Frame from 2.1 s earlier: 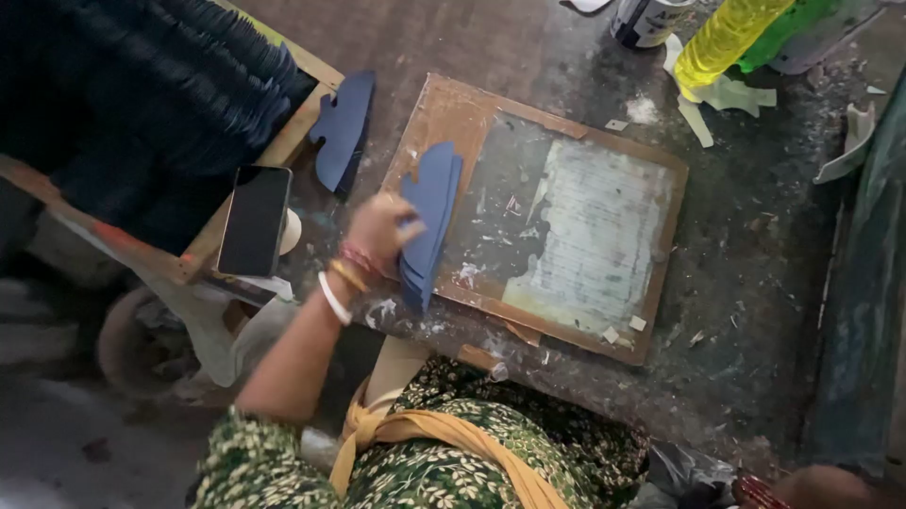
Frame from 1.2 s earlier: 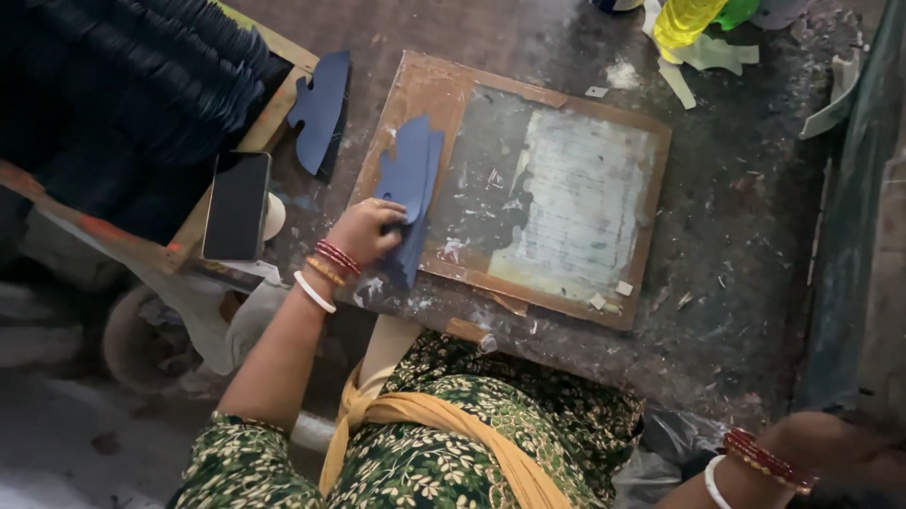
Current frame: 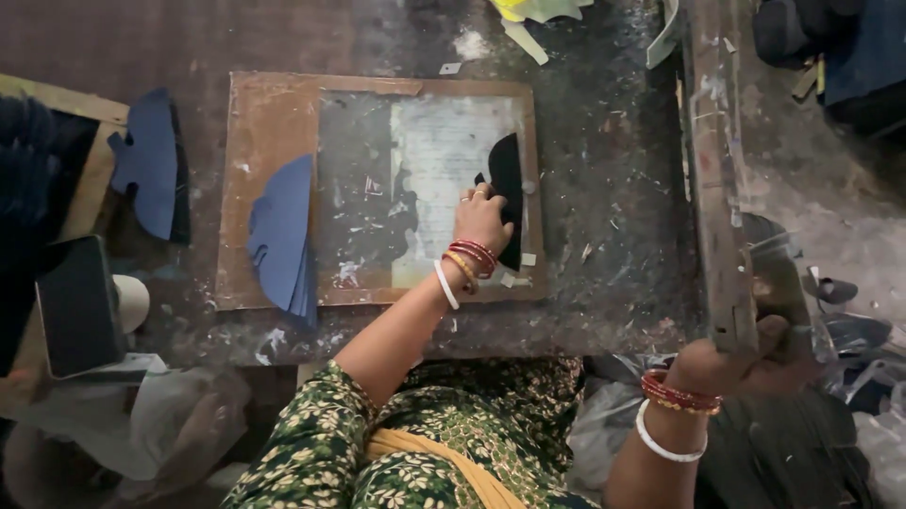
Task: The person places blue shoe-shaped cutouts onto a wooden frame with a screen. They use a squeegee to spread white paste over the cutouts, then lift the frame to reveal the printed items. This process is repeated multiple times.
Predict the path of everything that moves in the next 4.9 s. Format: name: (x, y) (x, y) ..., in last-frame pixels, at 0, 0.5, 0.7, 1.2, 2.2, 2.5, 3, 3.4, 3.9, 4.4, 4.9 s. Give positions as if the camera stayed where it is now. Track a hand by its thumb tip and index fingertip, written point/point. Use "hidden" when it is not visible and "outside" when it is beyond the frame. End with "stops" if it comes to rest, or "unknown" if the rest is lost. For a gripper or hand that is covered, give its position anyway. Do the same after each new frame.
wooden screen-printing frame: (715, 163) (714, 173) (714, 170) (711, 170) (579, 156) (583, 162) (585, 155) (583, 161) (608, 154) (712, 191) (728, 193)
flat squeegee: (779, 283) (778, 293) (775, 286) (772, 288) (525, 271) (518, 172) (507, 198) (522, 292) (644, 303) (803, 310) (820, 314)
left hand: (510, 225)/(503, 205) (510, 271)/(515, 262) (507, 271)/(515, 263) (508, 259)/(512, 229) (473, 318)/(447, 311) (479, 326)/(449, 318) (478, 332)/(450, 321) (477, 331)/(447, 318) (522, 388)/(539, 342) (428, 346)/(408, 356) (375, 358)/(366, 362)
right hand: (783, 319)/(798, 301) (778, 319)/(777, 311) (781, 317)/(785, 317) (778, 317)/(783, 316) (541, 280)/(536, 259) (527, 182)/(525, 167) (517, 211)/(501, 200) (538, 315)/(513, 292) (634, 295)/(636, 286) (796, 342)/(839, 337) (819, 352)/(833, 351)

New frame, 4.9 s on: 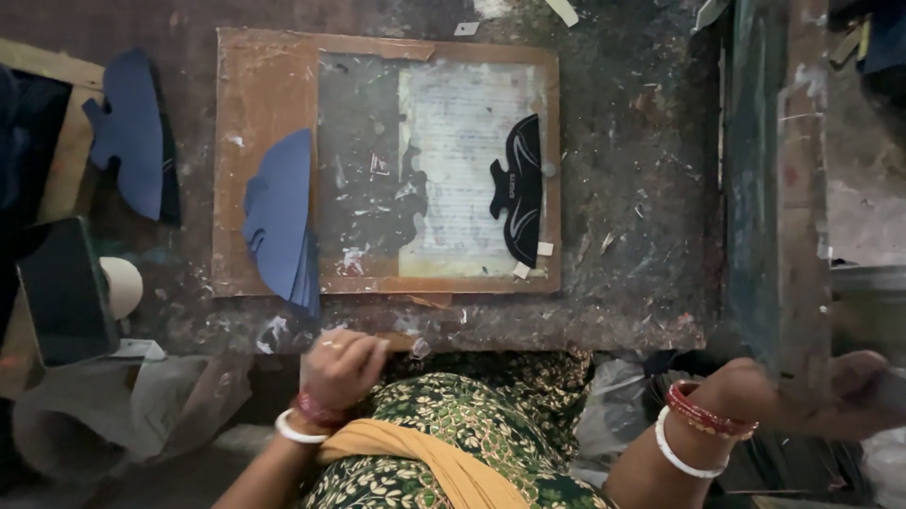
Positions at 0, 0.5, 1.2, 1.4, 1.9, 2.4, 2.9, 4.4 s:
flat squeegee: (871, 325) (868, 325) (863, 325) (861, 325) (857, 321) (860, 314) (864, 322) (867, 307)
left hand: (383, 341)/(374, 346) (259, 320)/(218, 288) (260, 301)/(233, 270) (260, 301)/(233, 270) (260, 299)/(234, 271) (279, 301)/(242, 262) (280, 301)/(243, 262) (477, 324)/(475, 287)
right hand: (865, 367)/(879, 364) (821, 369)/(862, 354) (854, 370)/(896, 374) (851, 373)/(900, 376) (872, 360)/(855, 356) (860, 356)/(863, 361) (862, 361)/(872, 355) (867, 337)/(897, 322)

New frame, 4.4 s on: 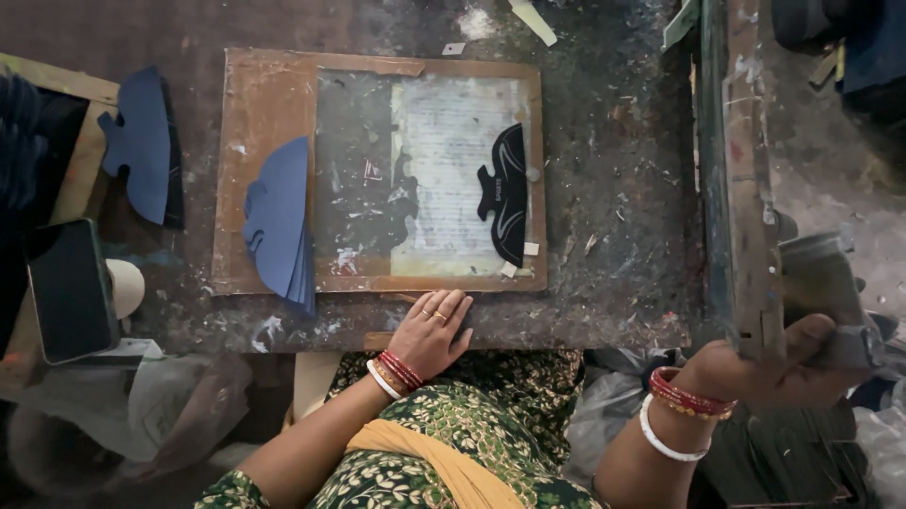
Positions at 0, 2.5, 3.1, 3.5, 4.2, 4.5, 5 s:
blue and black shoe-shaped cutout: (276, 216) (274, 227) (266, 219) (356, 253) (492, 193) (507, 200) (514, 197)
wooden screen-printing frame: (736, 170) hidden hidden hidden (737, 195) (720, 199) (727, 198)
flat squeegee: (824, 294) hidden hidden hidden (804, 316) (788, 309) (794, 308)
left hand: (469, 331)/(466, 296) (289, 260)/(286, 239) (283, 290)/(287, 272) (354, 230)/(350, 218) (492, 203)/(484, 182) (509, 229)/(510, 206) (519, 226)/(523, 203)

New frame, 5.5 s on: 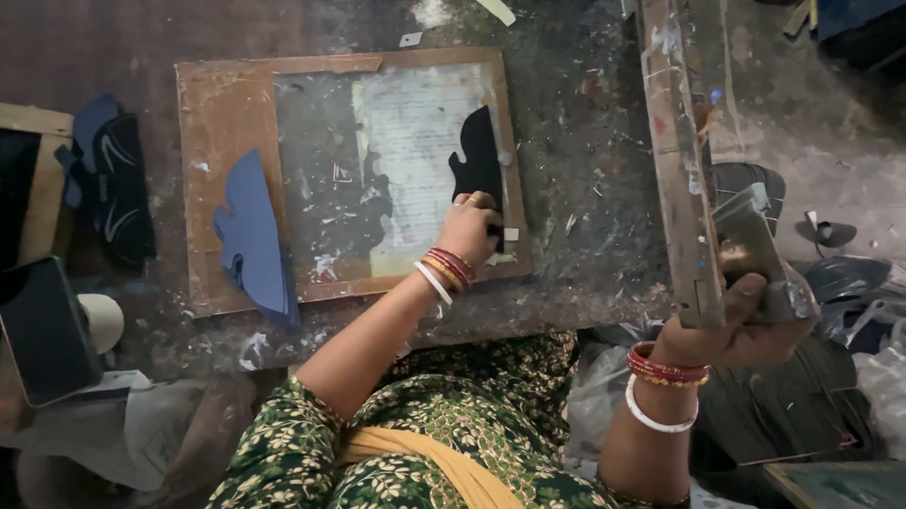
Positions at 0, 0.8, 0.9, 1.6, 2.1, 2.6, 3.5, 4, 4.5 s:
blue and black shoe-shaped cutout: (478, 173) (481, 180) (484, 177) hidden hidden hidden (461, 188) stops
wooden screen-printing frame: (679, 153) (681, 149) (683, 148) (560, 127) (555, 122) (560, 128) (596, 124) (701, 157) (708, 176)
flat squeegee: (756, 252) (754, 249) (755, 248) (576, 230) (486, 143) (474, 185) (649, 245) (796, 275) (796, 280)
left hand: (493, 239)/(498, 225) (486, 227)/(486, 193) (491, 237)/(493, 201) (455, 308)/(440, 299) (457, 310)/(426, 303) (459, 322)/(429, 314) (483, 373)/(496, 331) (403, 342)/(383, 354) (405, 343)/(388, 354)
right hand: (763, 278)/(771, 269) (759, 276)/(774, 270) (759, 276)/(775, 270) (569, 245)/(570, 228) (490, 150)/(487, 137) (491, 203)/(466, 185) (637, 276)/(650, 262) (793, 316)/(821, 316) (785, 324)/(826, 323)

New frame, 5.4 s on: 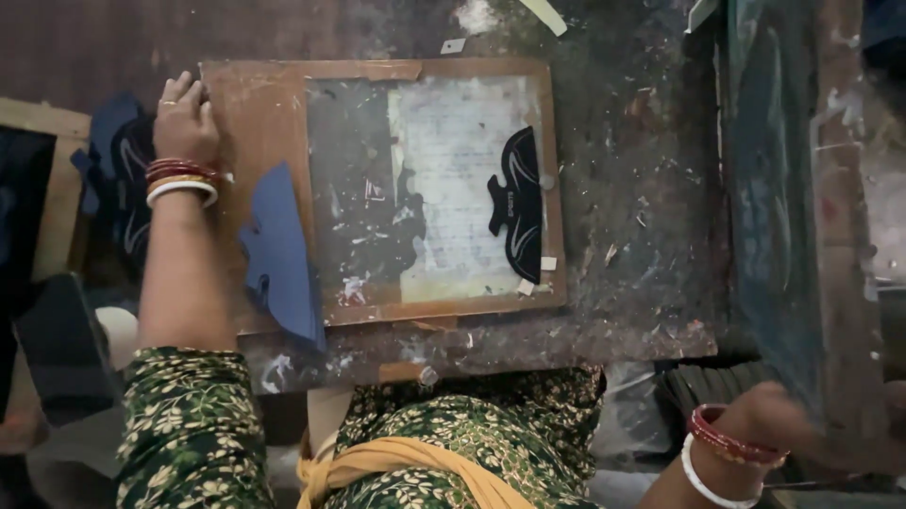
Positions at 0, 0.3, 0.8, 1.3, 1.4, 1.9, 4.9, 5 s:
blue and black shoe-shaped cutout: (520, 204) (520, 204) (520, 204) (520, 204) (520, 204) (520, 204) (104, 181) (116, 213)
left hand: (204, 104)/(196, 83) (203, 110)/(200, 85) (207, 109)/(204, 86) (210, 110)/(205, 85) (210, 108)/(205, 82) (405, 90)/(371, 41) (192, 145)/(175, 145) (249, 183)/(231, 185)
right hand: (836, 381)/(887, 412) (827, 389)/(882, 422) (848, 412)/outside (854, 414)/outside (854, 402)/outside (863, 368)/outside unknown

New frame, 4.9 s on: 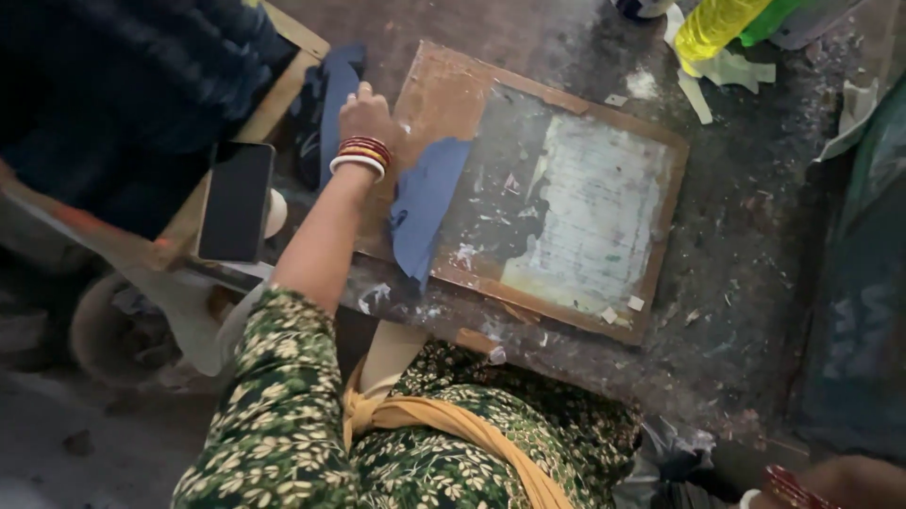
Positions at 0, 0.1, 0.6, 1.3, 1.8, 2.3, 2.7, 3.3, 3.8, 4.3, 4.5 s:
blue and black shoe-shaped cutout: (337, 113) (340, 136) stops
blue shoe-shaped cutout: (426, 205) (426, 205) (426, 198) (591, 230) (616, 236) (620, 248) (618, 249) (653, 253) hidden hidden hidden
wooden screen-printing frame: hidden hidden hidden outside outside outside outside (804, 282) (698, 244) stops
flat squeegee: hidden hidden hidden hidden outside outside outside (802, 412) (632, 340) (639, 196) (626, 220)
left hand: (395, 117)/(383, 112) (427, 158)/(414, 154) (395, 282)/(409, 249) (570, 301)/(582, 292) (590, 304)/(605, 300) (586, 325)/(603, 321) (594, 319)/(608, 314) (595, 395)/(603, 393) (535, 362)/(505, 344) (539, 369)/(511, 349) (538, 369)/(509, 349)

